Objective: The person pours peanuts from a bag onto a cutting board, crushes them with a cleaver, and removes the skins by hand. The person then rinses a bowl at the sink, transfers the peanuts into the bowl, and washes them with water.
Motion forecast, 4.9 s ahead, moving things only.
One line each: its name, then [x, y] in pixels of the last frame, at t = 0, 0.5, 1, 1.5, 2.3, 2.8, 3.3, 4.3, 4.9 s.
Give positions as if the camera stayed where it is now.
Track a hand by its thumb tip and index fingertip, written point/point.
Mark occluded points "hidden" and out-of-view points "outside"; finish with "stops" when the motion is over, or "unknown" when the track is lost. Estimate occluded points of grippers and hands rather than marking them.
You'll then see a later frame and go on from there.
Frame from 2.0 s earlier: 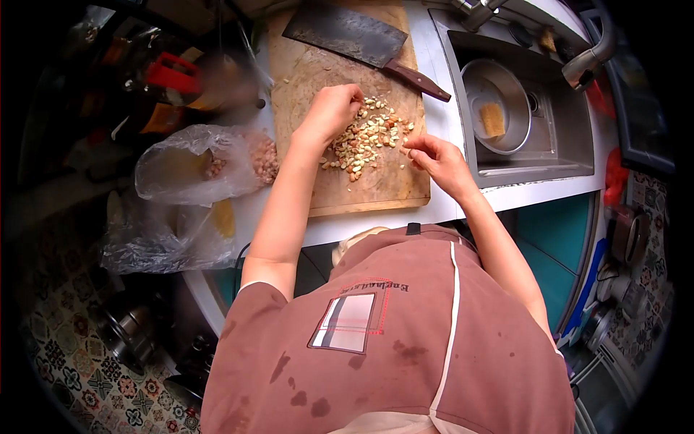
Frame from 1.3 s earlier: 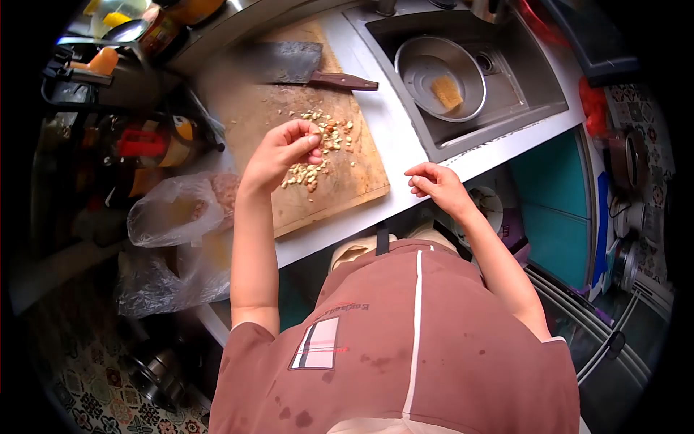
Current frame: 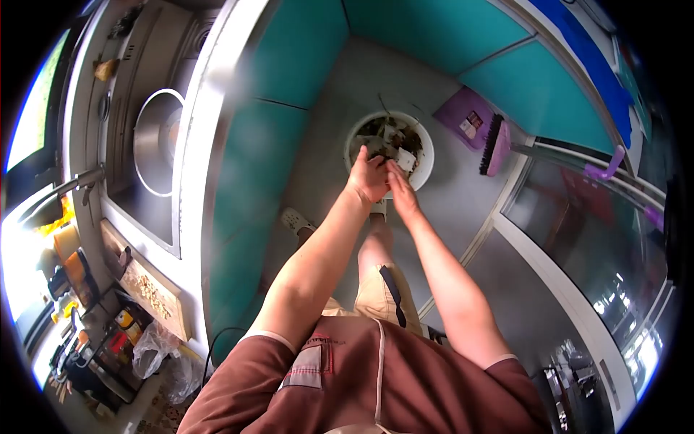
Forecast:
left hand: [362, 145]/[383, 156] [331, 173]/[337, 155] [145, 308]/[142, 306] [148, 284]/[145, 282] [148, 310]/[149, 309] [146, 298]/[145, 298] [143, 290]/[141, 288] [143, 301]/[142, 295] [137, 304]/[138, 297]
right hand: [390, 172]/[386, 162] [413, 157]/[413, 144] [319, 221]/[317, 213] [203, 290]/[202, 282] [154, 291]/[152, 289] [151, 292]/[152, 289] [150, 290]/[150, 287] [143, 284]/[142, 281] [140, 290]/[142, 290]

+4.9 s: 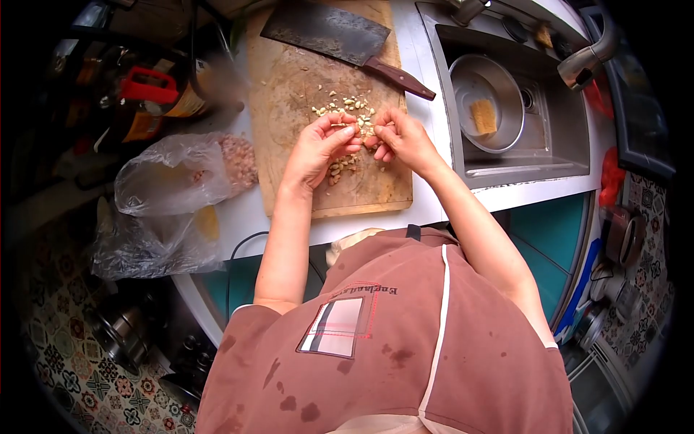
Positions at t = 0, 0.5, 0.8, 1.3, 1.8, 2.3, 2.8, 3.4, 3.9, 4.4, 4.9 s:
left hand: [351, 127]/[354, 121] [352, 123]/[354, 123] [342, 122]/[339, 120] [366, 124]/[368, 118] [359, 116]/[363, 109] [337, 120]/[341, 114] [338, 121]/[342, 119] [318, 121]/[319, 116] [330, 148]/[327, 143] [318, 139]/[316, 139] [343, 149]/[339, 145]
right hand: [376, 126]/[377, 131] [375, 123]/[375, 129] [374, 125]/[373, 128] [372, 124]/[371, 126] [378, 113]/[372, 116] [380, 131]/[373, 126] [379, 127]/[373, 124] [379, 130]/[374, 124] [378, 142]/[366, 137] [369, 148]/[364, 142] [350, 151]/[348, 147]

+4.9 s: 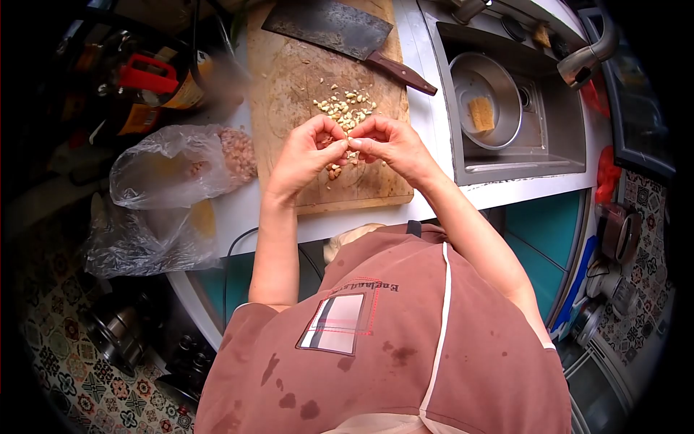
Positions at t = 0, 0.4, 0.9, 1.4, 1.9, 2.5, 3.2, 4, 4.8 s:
left hand: [347, 141]/[342, 136] [325, 131]/[334, 128] [342, 148]/[341, 142] [329, 138]/[328, 135] [358, 137]/[357, 131] [332, 132]/[328, 129] [326, 144]/[327, 139] [317, 142]/[319, 140] [326, 158]/[324, 155]
right hand: [354, 143]/[352, 139] [367, 137]/[366, 136] [377, 142]/[373, 130] [372, 130]/[371, 124] [378, 130]/[378, 129] [376, 138]/[379, 133] [370, 147]/[369, 143] [366, 155]/[364, 149] [372, 143]/[363, 139]

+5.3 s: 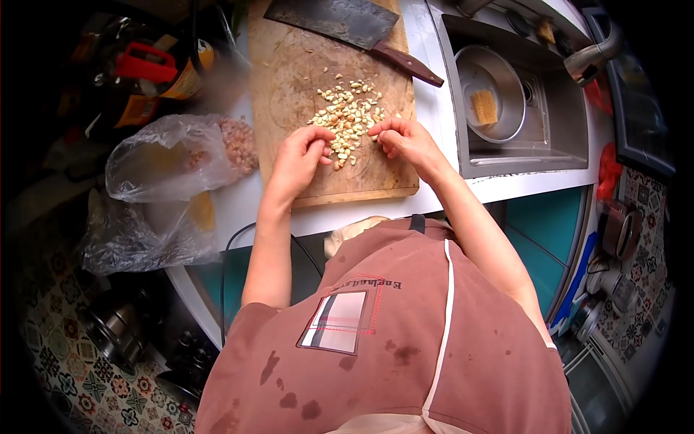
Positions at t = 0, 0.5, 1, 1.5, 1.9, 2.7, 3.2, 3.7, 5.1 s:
left hand: [325, 142]/[332, 137] [338, 137]/[335, 134] [310, 109]/[313, 112] [336, 100]/[336, 93] [317, 104]/[318, 93] [295, 108]/[297, 107] [320, 105]/[319, 98] [308, 106]/[308, 106] [330, 171]/[328, 164]
right hand: [385, 137]/[370, 136] [363, 145]/[367, 139] [384, 112]/[385, 107] [373, 116]/[375, 111] [363, 104]/[366, 102] [347, 102]/[349, 106] [357, 100]/[346, 99] [369, 112]/[359, 111] [355, 151]/[357, 146]

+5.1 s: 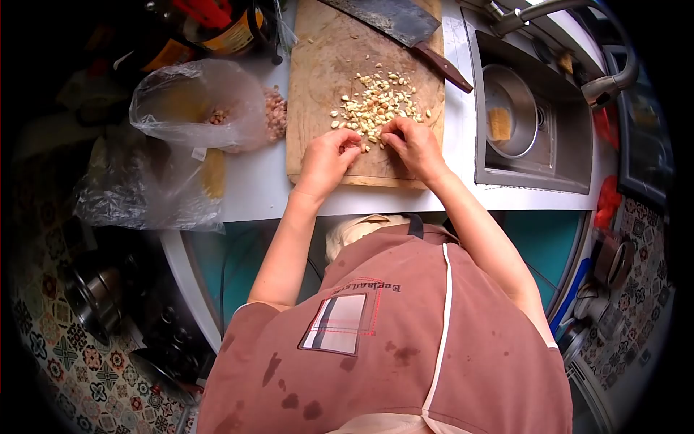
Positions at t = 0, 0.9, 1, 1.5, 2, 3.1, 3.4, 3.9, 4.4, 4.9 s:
left hand: [358, 151]/[357, 145] [320, 101]/[324, 95] [320, 96]/[327, 88] [491, 182]/[490, 191] [505, 272]/[504, 273] [499, 246]/[491, 250] [513, 267]/[507, 260] [476, 263]/[473, 259] [328, 215]/[327, 210] [333, 202]/[333, 199]
right hand: [386, 136]/[388, 132] [418, 135]/[410, 129] [421, 134]/[411, 126] [485, 172]/[482, 165] [506, 266]/[506, 260] [499, 258]/[494, 251] [503, 262]/[492, 256] [486, 265]/[486, 261] [392, 275]/[392, 269] [389, 274]/[389, 265]

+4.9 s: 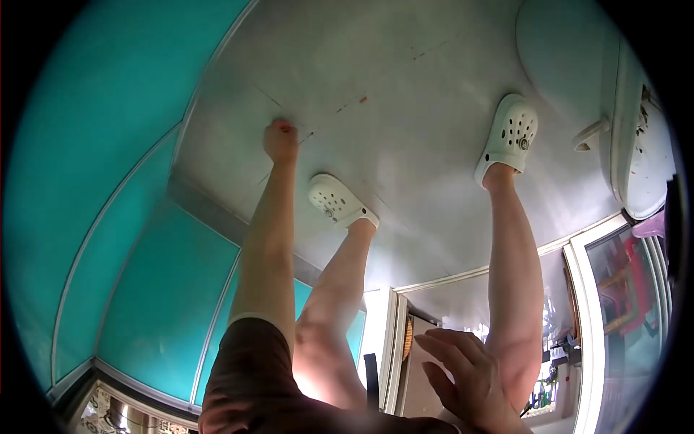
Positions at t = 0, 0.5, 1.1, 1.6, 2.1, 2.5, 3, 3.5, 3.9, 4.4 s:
left hand: [291, 131]/[289, 125] [289, 125]/[283, 122] [407, 165]/[407, 148] [373, 126]/[372, 126] unknown
right hand: [425, 366]/[421, 341] [422, 350]/[416, 325] [507, 269]/[485, 295] [497, 267]/[486, 305] [540, 428]/[542, 407] unknown

